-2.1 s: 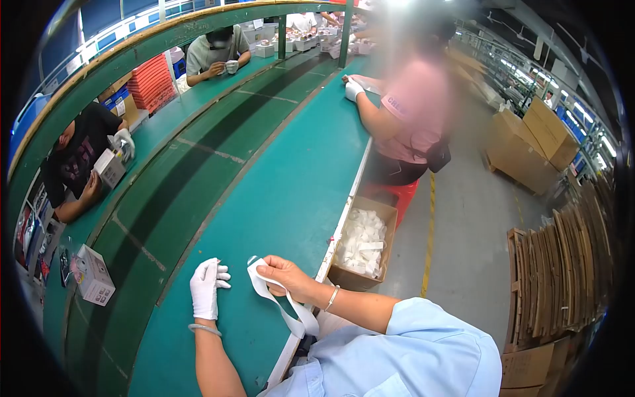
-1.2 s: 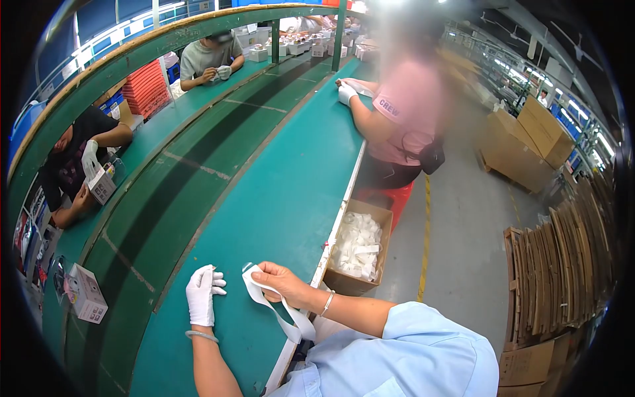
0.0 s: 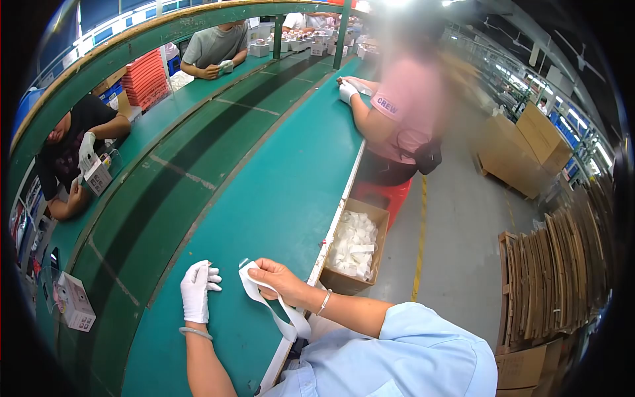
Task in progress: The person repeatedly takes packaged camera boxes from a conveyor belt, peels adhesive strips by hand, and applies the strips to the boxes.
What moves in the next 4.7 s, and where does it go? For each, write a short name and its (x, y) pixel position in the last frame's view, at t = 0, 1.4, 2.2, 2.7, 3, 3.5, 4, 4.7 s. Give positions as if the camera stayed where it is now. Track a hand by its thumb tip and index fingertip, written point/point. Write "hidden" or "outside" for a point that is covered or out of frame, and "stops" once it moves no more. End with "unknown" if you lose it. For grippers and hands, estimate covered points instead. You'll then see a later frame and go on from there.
white adhesive backing strip: (249, 283) (276, 235) (283, 220) (278, 216) (280, 218) (293, 235) stops
right hand: (252, 268)/(250, 273) (280, 222)/(276, 228) (283, 204)/(284, 207) (279, 198)/(280, 204) (280, 201)/(283, 206) (280, 207)/(289, 211) (284, 207)/(288, 211) (287, 213)/(278, 212)

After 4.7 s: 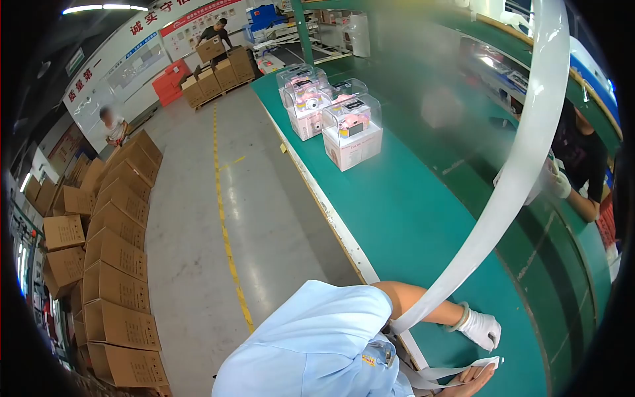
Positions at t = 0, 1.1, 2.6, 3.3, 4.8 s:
left hand: (487, 348)/(491, 347) (488, 347)/(490, 347) (487, 347)/(489, 347) (458, 326)/(470, 318) (454, 321)/(468, 309)

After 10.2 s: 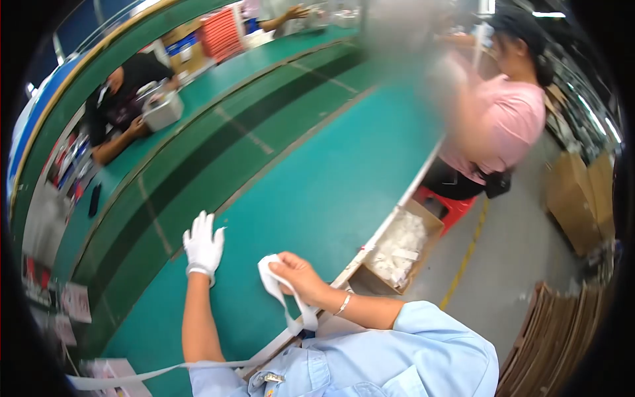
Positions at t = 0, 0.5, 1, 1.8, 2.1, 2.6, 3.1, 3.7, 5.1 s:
white adhesive backing strip: (268, 277) (270, 276) (266, 276) (267, 277) (267, 276) (267, 275) (269, 275) (297, 276) (336, 286)
pink camera box with clear lid: hidden hidden hidden hidden hidden (363, 128) (363, 128) (363, 128) (247, 269)
right hand: (273, 264)/(271, 267) (275, 262)/(272, 265) (270, 264)/(269, 268) (272, 265)/(273, 266) (273, 264)/(272, 267) (273, 264)/(271, 264) (276, 264)/(273, 266) (306, 266)/(302, 268) (350, 267)/(350, 254)

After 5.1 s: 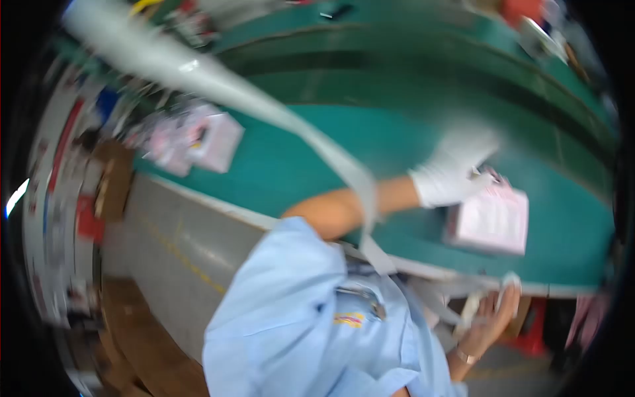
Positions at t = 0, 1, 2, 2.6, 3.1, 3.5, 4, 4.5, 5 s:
white adhesive backing strip: (481, 288) (499, 266) (495, 260) (472, 287) (490, 270) (481, 254) (496, 275) (473, 229) (476, 195)
pink camera box with clear lid: (488, 203) (512, 208) (515, 202) (492, 209) (492, 217) (505, 193) (509, 212) (330, 35) (330, 56)
left hand: (485, 180)/(493, 143) (486, 236)/(493, 235) (507, 242)/(508, 231) (503, 239)/(503, 228) (486, 177)/(473, 163) (504, 134)/(490, 128) (517, 169)/(507, 147) (333, 30)/(327, 27) (389, 77)/(396, 63)
right hand: (509, 290)/(513, 281) (515, 262)/(506, 261) (498, 246)/(490, 250) (487, 283)/(487, 280) (504, 258)/(503, 259) (487, 249)/(490, 251) (504, 275)/(501, 273) (488, 214)/(485, 210) (488, 182)/(480, 185)

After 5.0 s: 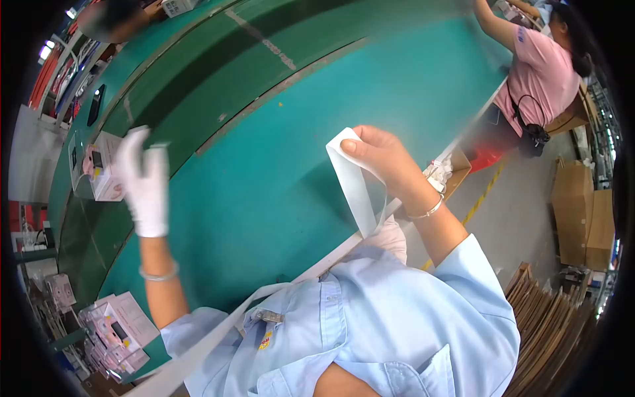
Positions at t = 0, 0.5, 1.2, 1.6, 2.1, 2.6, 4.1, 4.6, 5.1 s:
white adhesive backing strip: (344, 164) (395, 179) (406, 201) (395, 193) (395, 195) (404, 204) (417, 160) (430, 151) (421, 151)
left hand: (156, 150)/(147, 130) (379, 167)/(386, 152) (393, 182)/(400, 174) (389, 187)/(390, 178) (390, 195)/(389, 184) (395, 208)/(397, 197) (402, 146)/(403, 148) (385, 144)/(386, 142) (373, 144)/(376, 142)
right hand: (344, 141)/(338, 146) (419, 169)/(402, 166) (417, 199)/(402, 193) (405, 185)/(396, 177) (401, 183)/(395, 184) (405, 183)/(405, 198) (429, 150)/(416, 157) (435, 137)/(424, 145) (427, 140)/(419, 147)

